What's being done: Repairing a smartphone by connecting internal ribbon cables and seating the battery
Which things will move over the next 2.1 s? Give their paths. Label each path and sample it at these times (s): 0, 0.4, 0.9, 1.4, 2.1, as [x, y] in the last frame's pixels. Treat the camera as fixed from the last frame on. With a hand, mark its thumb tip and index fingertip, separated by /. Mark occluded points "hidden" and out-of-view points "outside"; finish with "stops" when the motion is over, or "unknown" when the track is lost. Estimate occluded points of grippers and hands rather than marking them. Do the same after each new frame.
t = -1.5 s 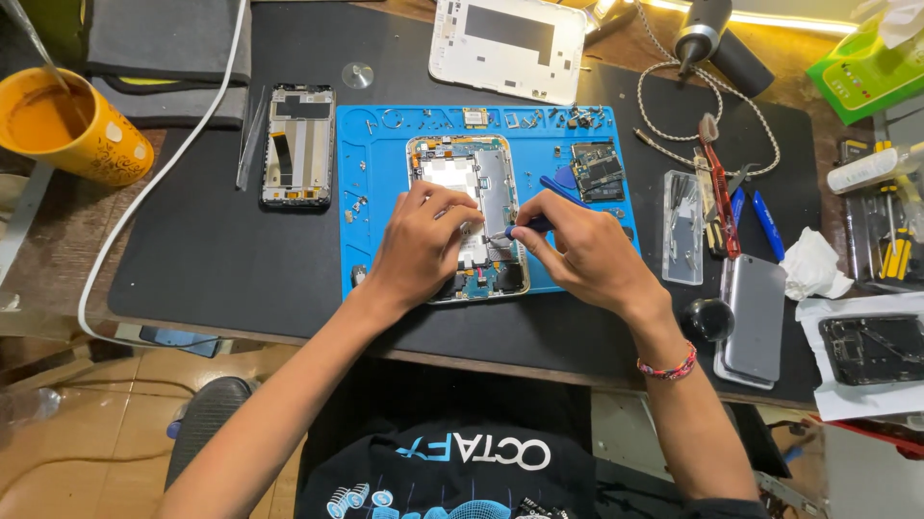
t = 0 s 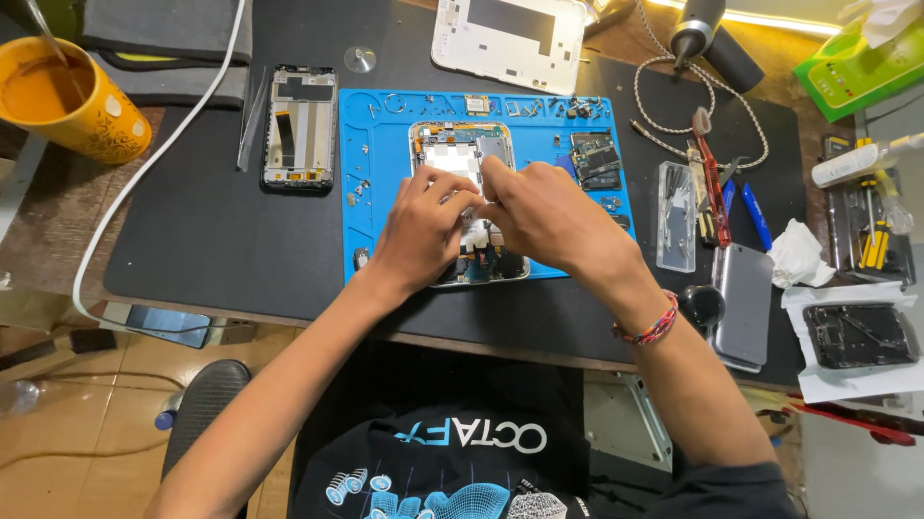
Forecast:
left hand: [457, 211]/[475, 216] [478, 217]/[492, 209] [500, 214]/[506, 224] [492, 216]/[495, 224] [493, 218]/[486, 219]

